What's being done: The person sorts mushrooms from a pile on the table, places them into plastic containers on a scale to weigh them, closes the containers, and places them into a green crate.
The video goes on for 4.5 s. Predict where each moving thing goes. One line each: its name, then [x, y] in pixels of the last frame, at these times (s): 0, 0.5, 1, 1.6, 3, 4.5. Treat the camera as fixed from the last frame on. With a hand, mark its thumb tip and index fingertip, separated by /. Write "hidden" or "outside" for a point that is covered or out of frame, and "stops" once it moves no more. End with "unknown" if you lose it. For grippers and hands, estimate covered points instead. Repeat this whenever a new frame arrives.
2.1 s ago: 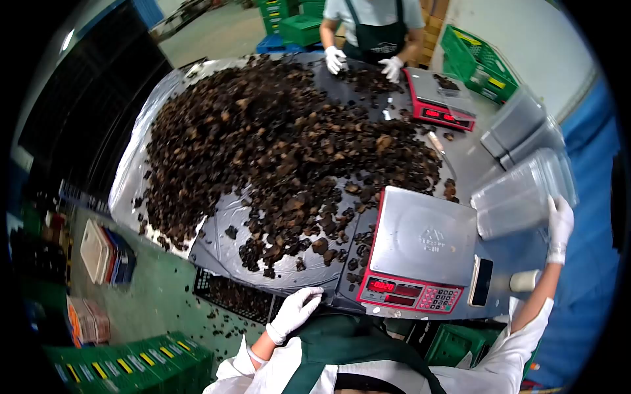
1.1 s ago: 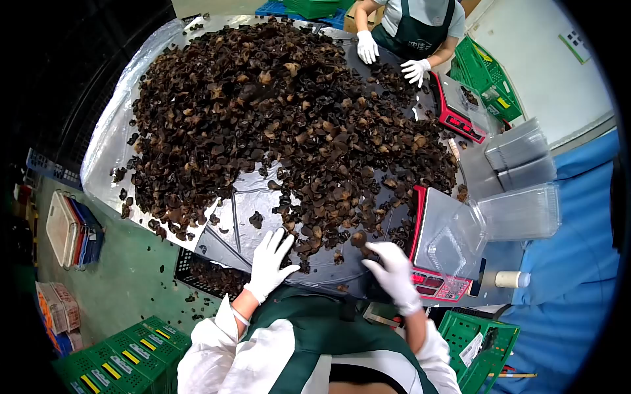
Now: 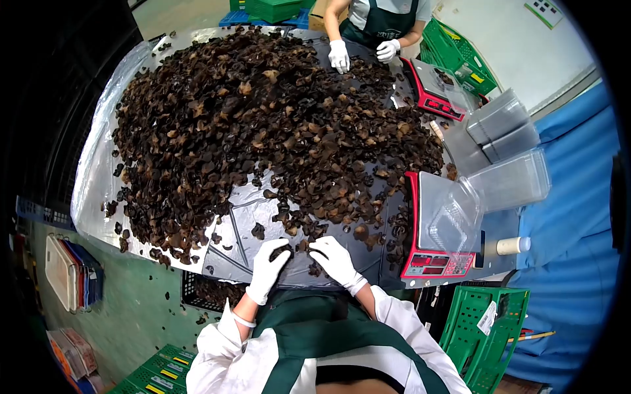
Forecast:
handful of dark mushrooms: [298, 252] [345, 240] [451, 227] [455, 234] stops
left hand: [287, 253]/[286, 242] [318, 222]/[332, 212] [453, 213]/[454, 206] [312, 244]/[308, 233] [283, 274]/[281, 253] [291, 262]/[294, 247]
right hand: [313, 253]/[312, 246] [378, 236]/[367, 223] [473, 227]/[468, 222] [402, 223]/[403, 209] [350, 259]/[345, 249] [310, 263]/[307, 250]

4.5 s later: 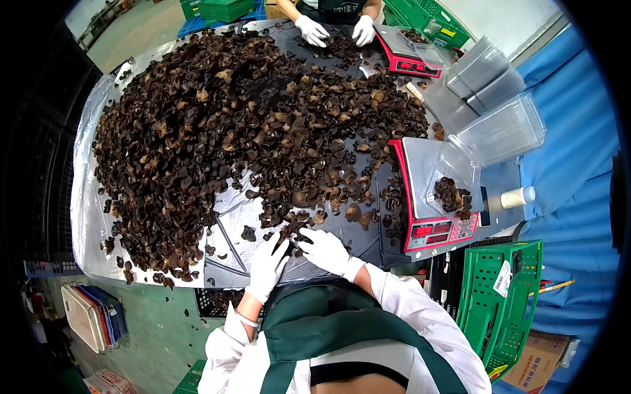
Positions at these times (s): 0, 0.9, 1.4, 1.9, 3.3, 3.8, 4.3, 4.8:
handful of dark mushrooms: [294, 234] [376, 215] [466, 186] hidden hidden hidden hidden hidden
left hand: [286, 258]/[286, 242] [342, 204]/[352, 200] [444, 179]/[443, 177] [447, 185]/[449, 173] [312, 240]/[305, 235] [282, 221]/[283, 221] [273, 245]/[270, 236] [318, 209]/[316, 191]
right hand: [306, 256]/[300, 242] [400, 196]/[377, 194] [484, 174]/[473, 168] [473, 174]/[463, 170] [354, 226]/[353, 214] [318, 254]/[307, 238] [328, 214]/[322, 200] [373, 184]/[373, 177]

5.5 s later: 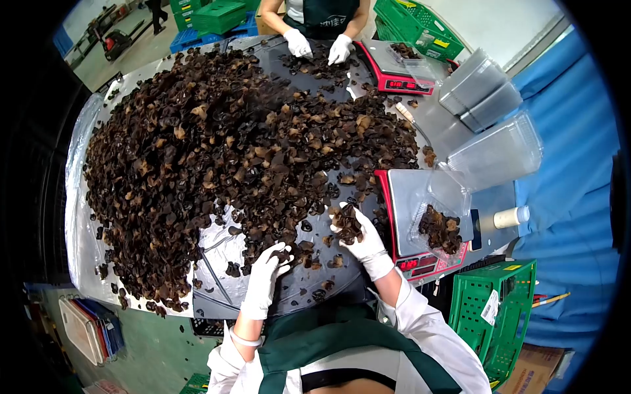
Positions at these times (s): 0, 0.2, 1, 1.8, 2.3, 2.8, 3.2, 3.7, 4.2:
handful of dark mushrooms: [344, 225] [327, 241] [373, 246] [448, 222] [455, 223] [459, 223] [466, 226] hidden hidden
left hand: [278, 258]/[282, 244] [279, 254]/[291, 240] [336, 239]/[345, 223] [436, 214]/[425, 199] [435, 215]/[425, 198] [451, 235]/[451, 225] [407, 241]/[404, 239] [273, 340]/[269, 337] [398, 279]/[398, 270]
right hand: [354, 214]/[340, 206] [353, 221]/[333, 216] [404, 237]/[384, 225] [463, 217]/[452, 206] [475, 216]/[461, 204] [471, 220]/[463, 206] [474, 221]/[469, 213] [484, 226]/[478, 223] [466, 233]/[469, 219]

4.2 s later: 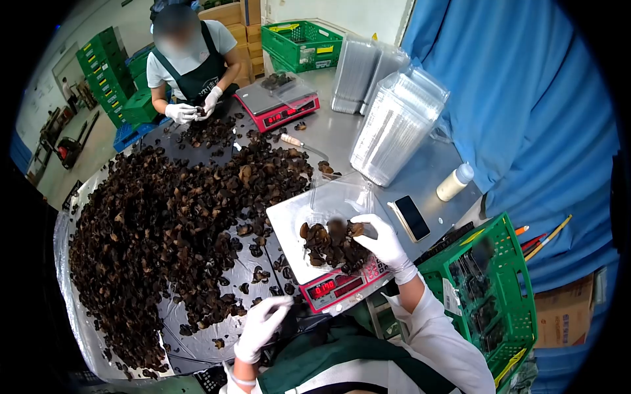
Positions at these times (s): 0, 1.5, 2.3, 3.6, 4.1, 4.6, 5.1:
left hand: [286, 310]/[287, 301] [214, 350]/[204, 347] [177, 312]/[165, 303] [219, 314]/[218, 307] [213, 315]/[213, 306] [204, 370]/[203, 369] [225, 348]/[224, 341]
right hand: [356, 239]/[354, 222] [271, 317]/[264, 302] [231, 308]/[230, 301] [251, 291]/[249, 282] [229, 299]/[226, 291] [241, 308]/[238, 311] [250, 292]/[246, 297]

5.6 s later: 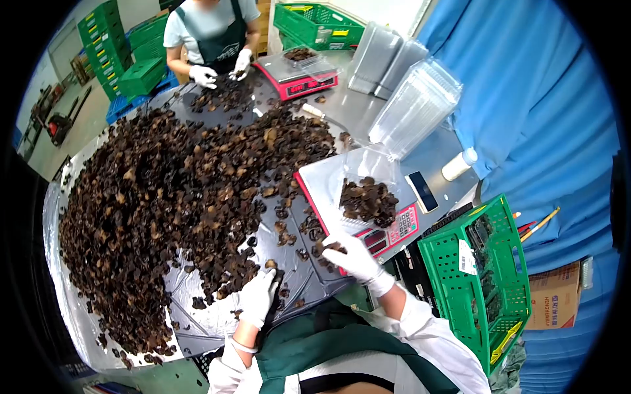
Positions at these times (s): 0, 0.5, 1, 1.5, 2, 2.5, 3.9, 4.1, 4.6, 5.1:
clear plastic clamshell container: [369, 188] [369, 188] [367, 205] [365, 209] [358, 223] [355, 229] [355, 258] [369, 261] [515, 266] [486, 252]
left hand: [277, 283]/[274, 273] [283, 267]/[279, 258] [329, 213]/[332, 209] [338, 227]/[336, 227] [335, 247]/[335, 253] [350, 261]/[351, 265] [314, 235]/[318, 226] [337, 230]/[337, 220] [385, 237]/[379, 229] [371, 252]/[371, 245]
right hand: [325, 250]/[325, 244] [413, 183]/[412, 175] [406, 201]/[409, 186] [394, 224]/[392, 231] [392, 237]/[394, 235] [390, 230]/[388, 230] [389, 237]/[389, 211] [407, 251]/[410, 226] [525, 267]/[535, 262] [492, 251]/[504, 248]

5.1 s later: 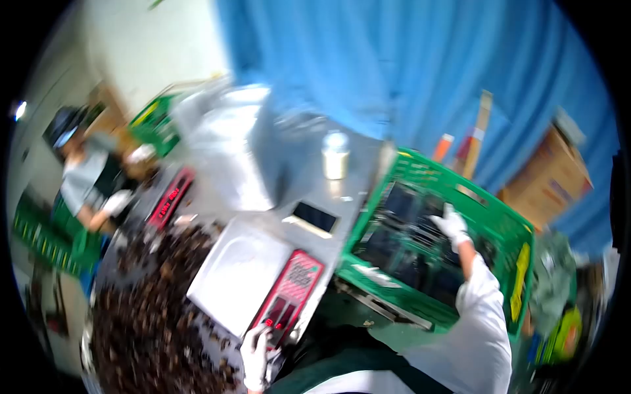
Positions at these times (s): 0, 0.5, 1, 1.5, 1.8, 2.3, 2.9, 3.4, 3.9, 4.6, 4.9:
clear plastic clamshell container: hidden hidden [232, 132] [229, 280] stops
few dark mushroom pieces: hidden hidden hidden hidden hidden hidden hidden [223, 379] [209, 364] [227, 314] [227, 314]
left hand: [265, 335]/[265, 327] [263, 368]/[262, 359] outside/[248, 391] outside outside/[212, 392] outside outside/[221, 389] outside outside outside outside
right hand: [433, 216]/[448, 198] [240, 140]/[244, 125] [248, 132]/[261, 124] [266, 297]/[262, 289] [230, 349]/[224, 342] [232, 371]/[226, 366] [221, 376]/[220, 374] [223, 383]/[218, 379] [198, 352]/[196, 356] [218, 387]/[212, 383] outside

